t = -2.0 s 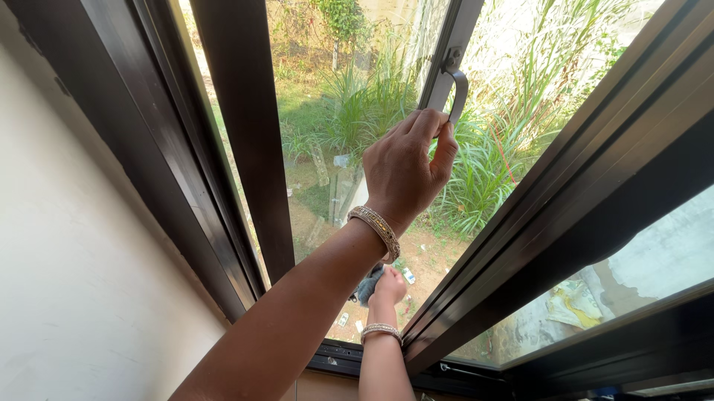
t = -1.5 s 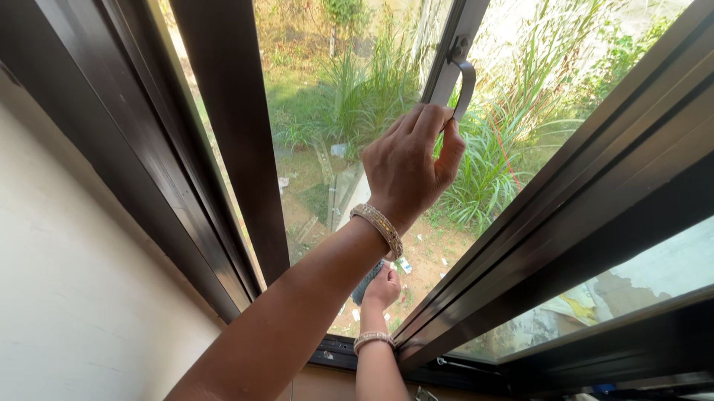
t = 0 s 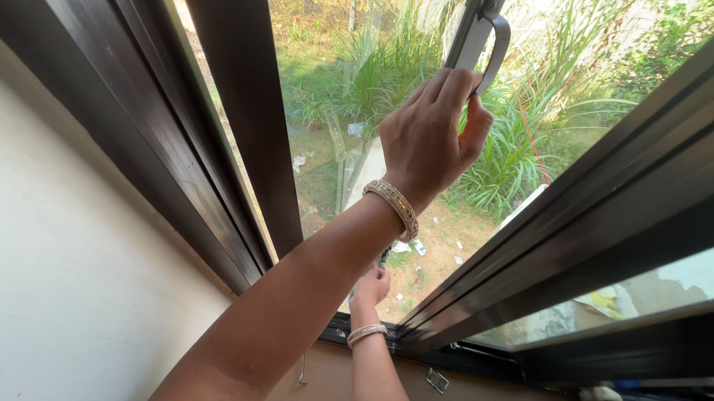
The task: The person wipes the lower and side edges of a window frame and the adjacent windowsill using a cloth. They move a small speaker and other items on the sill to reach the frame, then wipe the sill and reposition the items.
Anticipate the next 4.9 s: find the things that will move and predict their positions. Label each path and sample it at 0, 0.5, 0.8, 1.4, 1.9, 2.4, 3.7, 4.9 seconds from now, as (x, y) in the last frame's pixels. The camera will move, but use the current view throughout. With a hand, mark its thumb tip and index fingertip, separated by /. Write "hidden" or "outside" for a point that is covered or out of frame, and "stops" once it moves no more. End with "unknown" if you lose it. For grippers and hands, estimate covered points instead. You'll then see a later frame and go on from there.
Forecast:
dark-framed window sash with handle: (351, 134) (347, 145) (348, 143) (344, 153) (353, 141) (357, 126) (357, 137) (349, 133)
blue-grey knitted cloth: (380, 261) (372, 267) (361, 284) (336, 322) (364, 285) (365, 290) (363, 297) (342, 331)
left hand: (478, 98)/(472, 92) (485, 104)/(478, 94) (485, 100)/(477, 92) (476, 105)/(473, 86) (486, 103)/(482, 96) (491, 95)/(486, 79) (466, 81)/(458, 49) (464, 85)/(459, 55)
right hand: (375, 263)/(370, 269) (357, 266)/(357, 275) (318, 279)/(325, 286) (334, 289)/(325, 288) (389, 271)/(391, 266) (367, 266)/(362, 262) (351, 266)/(354, 271) (320, 296)/(325, 290)

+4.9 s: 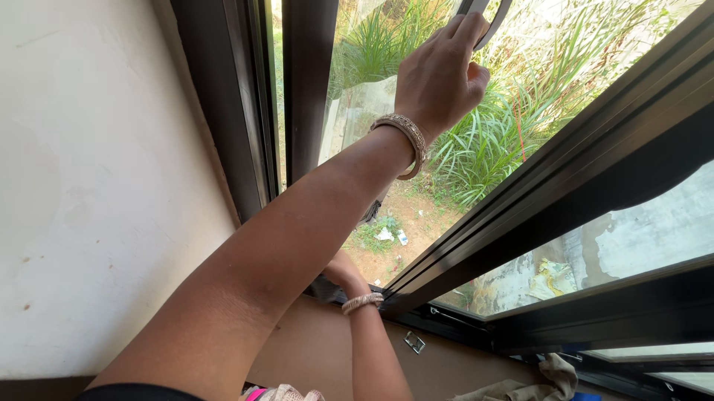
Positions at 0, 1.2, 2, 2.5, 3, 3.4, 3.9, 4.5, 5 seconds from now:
dark-framed window sash with handle: (368, 95) (361, 103) (361, 103) (361, 103) (361, 103) (361, 103) (363, 70) (391, 94) (395, 121)
blue-grey knitted cloth: (326, 290) (331, 264) (312, 297) (314, 291) (296, 273) (290, 265) (333, 230) (325, 252) (352, 294)
left hand: (478, 65)/(479, 36) (328, 236)/(325, 228) (296, 266)/(301, 262) (280, 276)/(280, 272) (304, 268)/(296, 255) (293, 257)/(285, 245) (332, 225)/(333, 204) (323, 232)/(334, 236) (360, 276)/(350, 278)
right hand: (310, 255)/(314, 251) (337, 257)/(334, 266) (332, 287)/(338, 259) (341, 296)/(352, 278) (348, 244)/(325, 261) (344, 215)/(348, 209) (404, 69)/(419, 17) (416, 105)/(459, 71) (435, 146)/(483, 164)

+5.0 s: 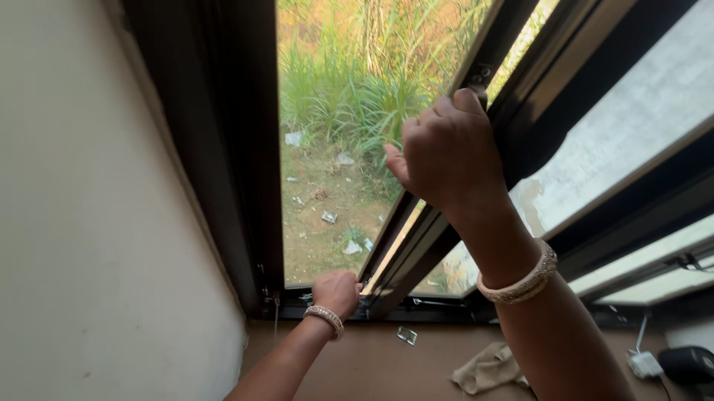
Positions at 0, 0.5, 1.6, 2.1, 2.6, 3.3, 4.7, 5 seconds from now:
dark-framed window sash with handle: (346, 139) (344, 148) (345, 158) (353, 187) stops
blue-grey knitted cloth: (359, 303) (321, 311) (373, 309) (385, 306) (357, 315) (399, 331) stops
small rectangular metal latch: (407, 335) (407, 335) (407, 335) (407, 335) (411, 317) hidden (385, 275) (382, 275)
left hand: (361, 285)/(353, 290) (364, 293)/(353, 297) (371, 296)/(364, 292) (377, 303)/(371, 299) (386, 330)/(380, 324) (387, 307)/(392, 313) (390, 281)/(383, 268) (389, 280)/(383, 269)
right hand: (385, 150)/(427, 152) (377, 155)/(425, 158) (376, 143)/(424, 157) (366, 255)/(400, 263) (411, 319)/(418, 315) (389, 304)/(387, 303) (402, 290)/(401, 298) (401, 290)/(399, 298)

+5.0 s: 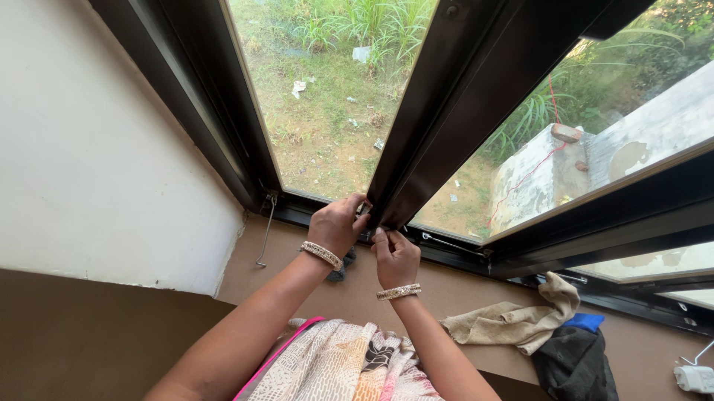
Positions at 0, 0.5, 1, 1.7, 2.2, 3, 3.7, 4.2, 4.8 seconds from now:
blue-grey knitted cloth: (341, 265) (341, 265) (341, 265) (341, 265) (319, 262) (341, 251) (353, 213) (338, 216) (299, 211)
small rectangular metal latch: (363, 208) (367, 210) (357, 211) (343, 212) (307, 248) (410, 289) hidden hidden hidden
left hand: (368, 216)/(364, 202) (370, 217)/(367, 201) (371, 213)/(368, 199) (347, 219)/(341, 202) (302, 245)/(307, 242) (340, 240)/(335, 232) (373, 210)/(372, 204) (349, 215)/(348, 206) (302, 215)/(306, 204)
right hand: (379, 230)/(377, 239) (379, 230)/(376, 239) (379, 230)/(376, 240) (361, 246)/(365, 248) (343, 269)/(351, 234) (393, 274)/(404, 255) (370, 259)/(380, 261) (369, 262)/(381, 255) (364, 267)/(376, 256)

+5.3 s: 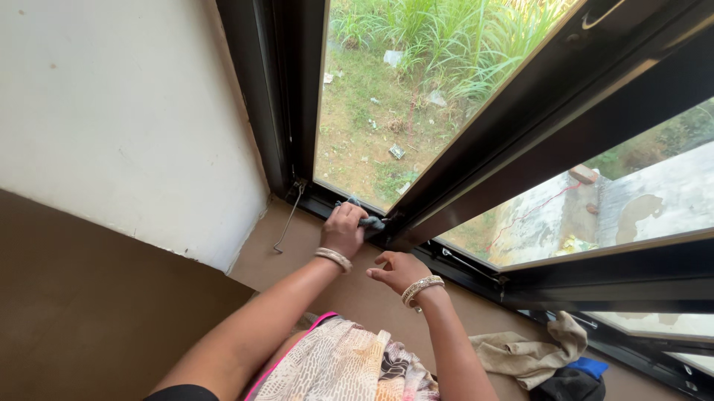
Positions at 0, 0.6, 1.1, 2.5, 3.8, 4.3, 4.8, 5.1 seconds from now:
blue-grey knitted cloth: (366, 218) (358, 216) (355, 215) (329, 209) (322, 192) (326, 200) (326, 217) (329, 199)
left hand: (359, 224)/(364, 218) (344, 212)/(349, 203) (353, 213)/(346, 201) (317, 207)/(308, 185) (314, 191)/(311, 192) (318, 203)/(309, 185) (311, 209)/(312, 206) (318, 201)/(312, 186)
right hand: (369, 272)/(381, 263) (362, 274)/(373, 263) (363, 271)/(373, 262) (338, 253)/(335, 208) (331, 247)/(336, 209) stops

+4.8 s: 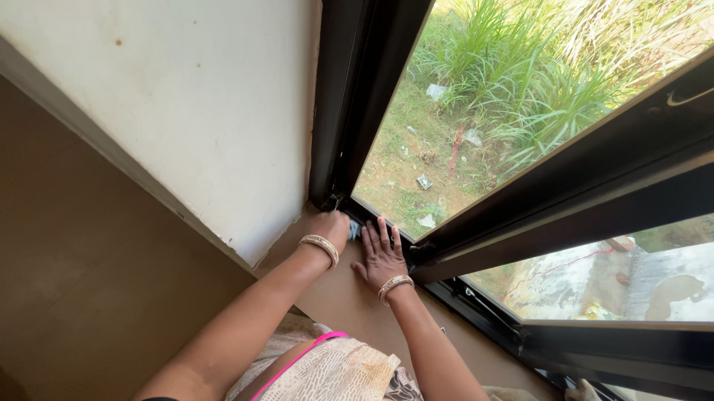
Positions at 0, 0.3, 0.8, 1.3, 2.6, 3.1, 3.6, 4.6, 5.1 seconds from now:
blue-grey knitted cloth: (353, 229) (360, 214) (370, 238) (393, 251) (357, 276) (339, 272) (339, 272) (339, 272) (346, 264)
metal window stay hook: (311, 220) (311, 220) (311, 220) (311, 220) (311, 220) (309, 205) (345, 200) (341, 196) (348, 200)
left hand: (342, 220)/(344, 216) (352, 213)/(349, 198) (387, 250)/(385, 244) (397, 265)/(406, 256) (353, 276)/(366, 264) (288, 238)/(289, 218) (369, 224)/(372, 221) (372, 229)/(369, 222) (357, 241)/(350, 236)
right hand: (353, 262)/(367, 226) (354, 261)/(368, 225) (395, 277)/(395, 277) (413, 279)/(410, 280) (355, 292)/(356, 287) (340, 278)/(346, 268) (355, 289)/(361, 277) (355, 287)/(373, 266) (346, 263)/(362, 248)

